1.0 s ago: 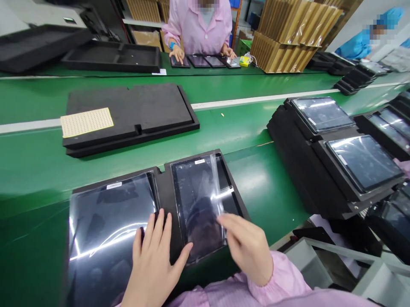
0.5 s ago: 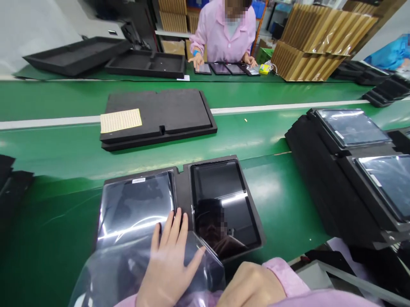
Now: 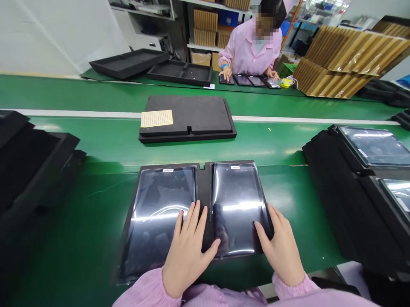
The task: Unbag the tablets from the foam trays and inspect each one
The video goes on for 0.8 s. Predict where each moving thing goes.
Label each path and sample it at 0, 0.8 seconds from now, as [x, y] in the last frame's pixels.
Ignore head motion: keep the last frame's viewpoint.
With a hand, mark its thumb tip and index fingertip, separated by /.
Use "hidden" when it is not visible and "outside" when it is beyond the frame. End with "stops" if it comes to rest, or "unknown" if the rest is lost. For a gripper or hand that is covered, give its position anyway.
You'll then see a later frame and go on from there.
right hand: [258, 220]/[264, 203] [265, 207]/[269, 198]

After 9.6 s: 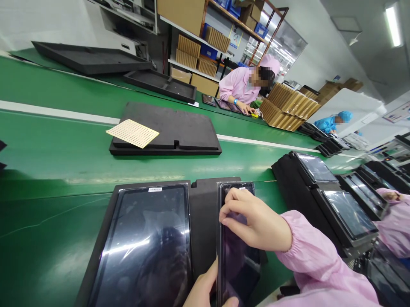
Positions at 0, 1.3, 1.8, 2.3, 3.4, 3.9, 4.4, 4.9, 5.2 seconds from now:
black-screen tablet with white label: [238, 247] [242, 258] [243, 266] [239, 247] [198, 130] [205, 134] stops
black-screen tablet with white label and grey back: [147, 247] [147, 247] [147, 247] [147, 247] [147, 247] [152, 269] [170, 277] [183, 254] [168, 282]
right hand: [224, 218]/[222, 227] [225, 217]/[222, 222] [226, 217]/[224, 219] [244, 207]/[246, 189] [204, 126]/[206, 123] [178, 227]/[180, 206] [198, 215]/[201, 175] [206, 239]/[197, 196] [180, 283]/[169, 229]

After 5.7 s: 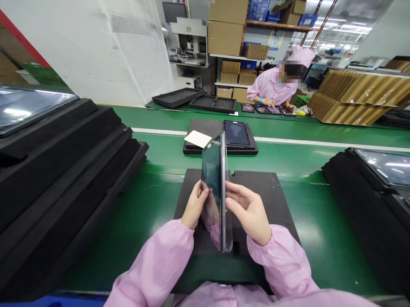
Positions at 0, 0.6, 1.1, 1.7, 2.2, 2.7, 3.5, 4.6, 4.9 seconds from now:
black-screen tablet with white label and grey back: [215, 191] [218, 202] [223, 212] [245, 170] [248, 187] [257, 197] [270, 217] [233, 183] [218, 181]
left hand: [208, 186]/[204, 179] [210, 192]/[204, 178] [210, 201]/[204, 177] [221, 133]/[222, 151] [236, 134]/[228, 153] [242, 138]/[233, 155] [248, 146]/[240, 162] unknown
right hand: [222, 199]/[219, 183] [226, 209]/[225, 189] [230, 217]/[230, 198] [236, 210]/[233, 193] [250, 230]/[242, 196] [266, 221]/[253, 213] [276, 212]/[270, 227] [239, 218]/[246, 226] [233, 221]/[242, 226]

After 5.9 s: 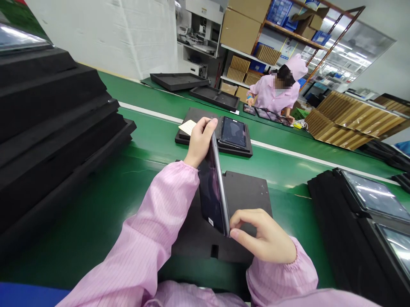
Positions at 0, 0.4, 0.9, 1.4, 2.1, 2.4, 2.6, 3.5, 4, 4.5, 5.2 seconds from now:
black-screen tablet with white label and grey back: [214, 186] [215, 183] [215, 182] [216, 192] [230, 216] [231, 220] [233, 220] [230, 218] [235, 226] [242, 195] [249, 232]
left hand: [214, 119]/[212, 130] [213, 114]/[212, 130] [200, 112]/[214, 128] [211, 113]/[223, 132] [240, 134]/[246, 152] [247, 142]/[255, 158] [256, 155]/[264, 151] [253, 186]/[263, 161] [261, 174]/[271, 163] [237, 123]/[230, 153] [270, 147]/[245, 172]
right hand: [230, 229]/[234, 241] [230, 220]/[235, 237] [229, 224]/[234, 240] [219, 238]/[232, 243] [231, 246]/[237, 245] [220, 229]/[239, 243] [225, 222]/[242, 242] [223, 226]/[241, 241] [228, 222]/[238, 234] [233, 249]/[244, 263] [272, 250]/[269, 274]

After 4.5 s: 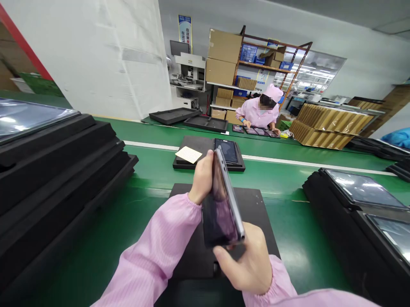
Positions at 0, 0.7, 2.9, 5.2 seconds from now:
black-screen tablet with white label and grey back: [224, 200] [229, 227] [206, 221] [202, 206]
clear plastic wrap: hidden hidden [206, 218] [178, 208]
left hand: [212, 147]/[214, 169] [235, 160]/[226, 182] [187, 248]/[189, 243] [186, 253]/[187, 252]
right hand: [218, 244]/[231, 258] [244, 236]/[252, 264] [220, 219]/[216, 214] [195, 232]/[198, 240]

